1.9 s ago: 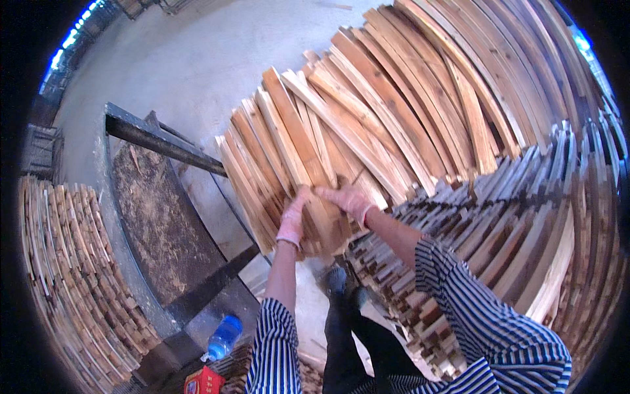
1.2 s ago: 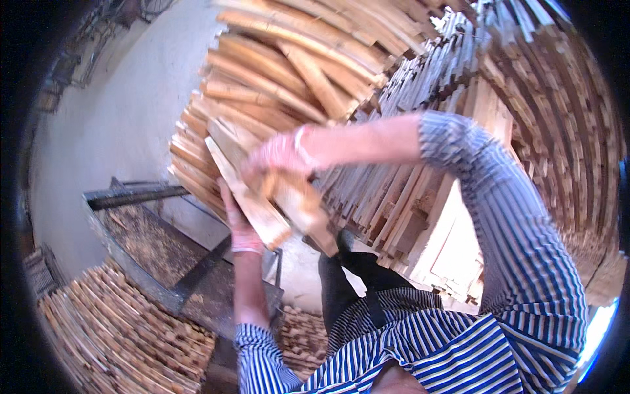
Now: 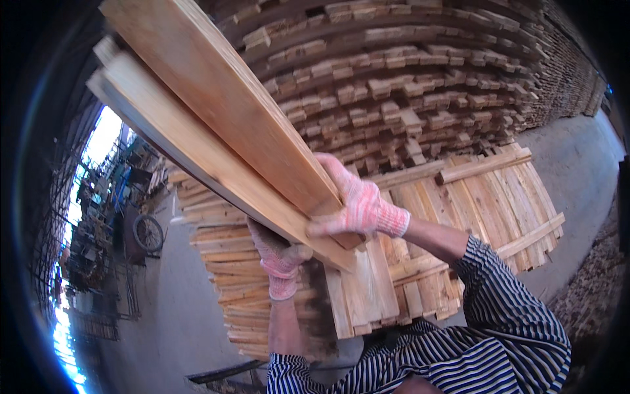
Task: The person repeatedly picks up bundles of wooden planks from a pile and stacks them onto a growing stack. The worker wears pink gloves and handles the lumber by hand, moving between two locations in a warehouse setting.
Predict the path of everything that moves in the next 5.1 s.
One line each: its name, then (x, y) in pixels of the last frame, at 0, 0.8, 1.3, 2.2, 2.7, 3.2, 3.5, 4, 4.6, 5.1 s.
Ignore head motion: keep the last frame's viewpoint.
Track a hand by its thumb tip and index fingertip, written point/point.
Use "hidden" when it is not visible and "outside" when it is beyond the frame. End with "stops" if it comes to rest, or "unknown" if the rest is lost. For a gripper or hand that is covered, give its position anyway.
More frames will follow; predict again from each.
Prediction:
bundle of wooden planks: (241, 153) (402, 220) (443, 232) (446, 230) (442, 226) (446, 229) (449, 230) (444, 233) (439, 235) (411, 240)
left hand: (310, 252)/(246, 201) (387, 221)/(367, 206) (424, 223)/(405, 221) (409, 217)/(379, 223) (408, 218)/(394, 222) (416, 216)/(400, 221) (421, 215)/(400, 222) (414, 212)/(406, 217) (415, 212)/(408, 217) (380, 218)/(372, 219)
right hand: (305, 239)/(304, 157) (421, 230)/(415, 200) (463, 213)/(472, 202) (456, 226)/(457, 197) (475, 207)/(471, 184) (474, 195)/(476, 181) (480, 208)/(482, 185) (457, 212)/(464, 199) (449, 219)/(455, 205) (417, 220)/(424, 205)

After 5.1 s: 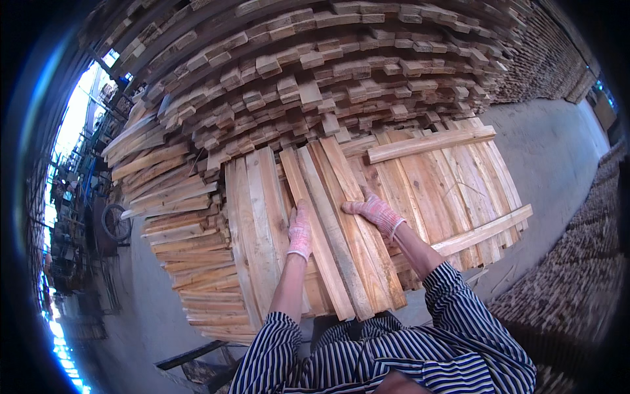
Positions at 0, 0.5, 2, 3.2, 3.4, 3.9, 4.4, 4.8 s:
bundle of wooden planks: (339, 225) (337, 227) (325, 222) hidden hidden hidden hidden (328, 201)
bundle of wooden planks: hidden hidden hidden (223, 280) (223, 279) (226, 286) (213, 302) (214, 312)
left hand: (300, 201)/(299, 200) (241, 219)/(237, 224) (254, 213)/(253, 219) (270, 295)/(254, 289) (253, 286)/(255, 283) (244, 293)/(251, 283) (225, 306)/(233, 299) (205, 318)/(216, 308)
right hand: (340, 205)/(359, 185) (342, 205)/(359, 190) (353, 201)/(349, 186) (249, 269)/(259, 250) (248, 260)/(261, 249) (245, 270)/(253, 267) (225, 303)/(232, 286) (209, 317)/(216, 307)

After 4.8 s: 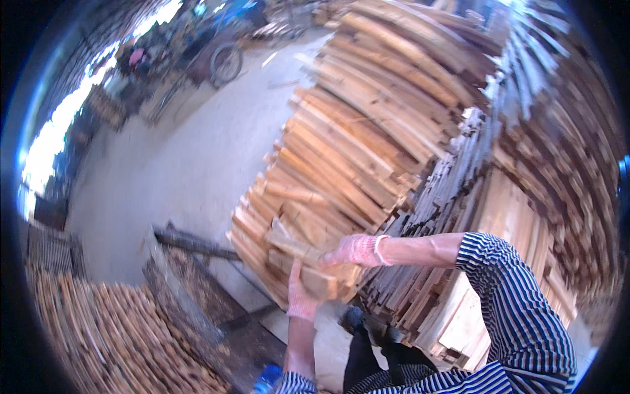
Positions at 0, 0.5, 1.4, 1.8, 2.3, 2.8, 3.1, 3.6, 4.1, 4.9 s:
bundle of wooden planks: (307, 258) (392, 182) (576, 208) (528, 316) (520, 309) (512, 306) (519, 301) (518, 312) (528, 317) (543, 315)
left hand: (297, 260)/(314, 256) (413, 267)/(398, 234) (569, 264)/(556, 225) (529, 277)/(516, 266) (511, 271)/(495, 267) (522, 279)/(504, 274) (515, 274)/(498, 270) (523, 285)/(510, 282) (522, 281)/(512, 284) (527, 293)/(521, 301)
right hand: (328, 276)/(332, 264) (484, 258)/(439, 207) (569, 291)/(568, 249) (539, 341)/(541, 326) (532, 334)/(548, 321) (524, 316)/(526, 308) (540, 315)/(553, 307) (527, 309)/(533, 295) (537, 330)/(538, 314) (538, 326)/(546, 306)

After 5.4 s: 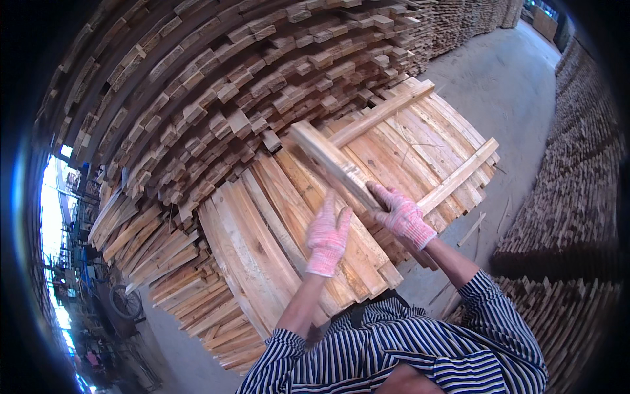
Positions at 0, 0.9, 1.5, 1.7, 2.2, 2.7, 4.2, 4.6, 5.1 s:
bundle of wooden planks: (354, 202) (329, 198) stops
bundle of wooden planks: hidden (228, 350) (246, 347) (244, 346) (240, 355) (239, 363) (175, 222) (322, 225) (341, 208)
left hand: (347, 211)/(331, 196) (256, 344)/(262, 341) (282, 347)/(281, 332) (282, 346)/(278, 333) (264, 341)/(263, 334) (248, 359)/(251, 345) (167, 237)/(183, 213) (267, 212)/(296, 210) (294, 191)/(311, 195)
right hand: (370, 215)/(369, 186) (221, 307)/(203, 296) (261, 340)/(251, 332) (262, 343)/(246, 334) (257, 348)/(242, 337) (257, 352)/(258, 348) (216, 263)/(212, 194) (357, 207)/(357, 171) (353, 174)/(345, 160)

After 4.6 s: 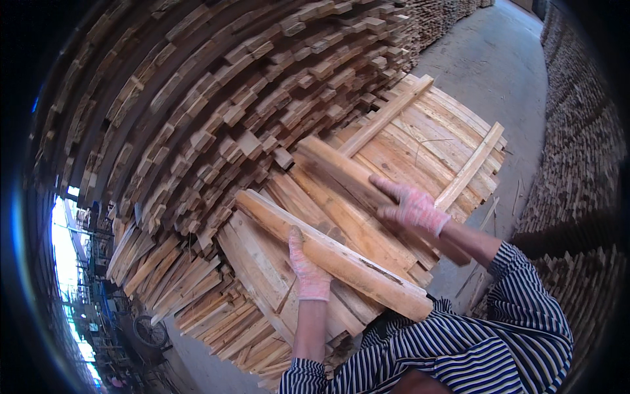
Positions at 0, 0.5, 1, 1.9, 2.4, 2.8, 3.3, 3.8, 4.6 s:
bundle of wooden planks: (346, 236) (361, 216) (359, 221) (378, 196) (380, 180) (371, 183) hidden hidden hidden
left hand: (290, 231)/(318, 225) (313, 206)/(329, 208) (312, 205)/(333, 206) (329, 198)/(348, 193) (404, 204)/(375, 179) (314, 291)/(291, 265) (335, 375)/(342, 368) (324, 369)/(329, 361) (306, 368)/(307, 360)
right hand: (377, 213)/(372, 178) (367, 180)/(358, 167) (369, 186)/(361, 166) (369, 178)/(369, 157) (398, 163)/(389, 150) (380, 157)/(370, 139) (269, 361)/(255, 355) (319, 348)/(316, 350) (291, 369)/(301, 365)

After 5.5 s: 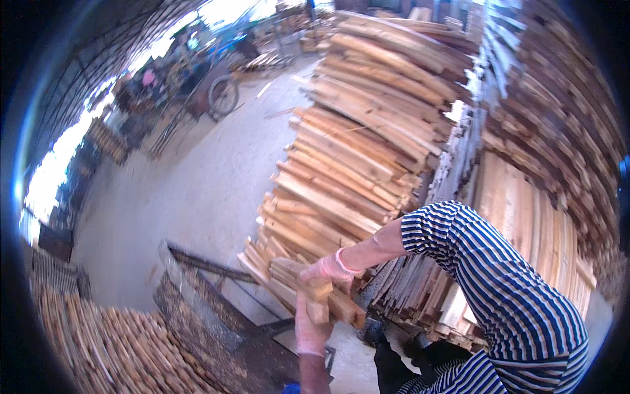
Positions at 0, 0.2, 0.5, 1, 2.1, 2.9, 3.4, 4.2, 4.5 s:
bundle of wooden planks: (307, 291) (330, 278) (370, 190) (549, 92) (571, 278) (570, 285) (572, 298) (578, 298) (580, 304)
left hand: (316, 297)/(318, 288) (315, 289)/(328, 281) (391, 275)/(361, 252) (559, 184)/(534, 155) (559, 258)/(549, 244) (567, 279)/(556, 266) (569, 275)/(562, 276) (571, 278)/(564, 278) (575, 285)/(566, 289)
right hand: (302, 280)/(312, 285) (322, 271)/(322, 277) (454, 245)/(414, 215) (592, 216)/(585, 164) (572, 319)/(582, 301) (577, 304)/(571, 295) (575, 312)/(578, 303) (579, 313)/(581, 300) (574, 322)/(581, 306)

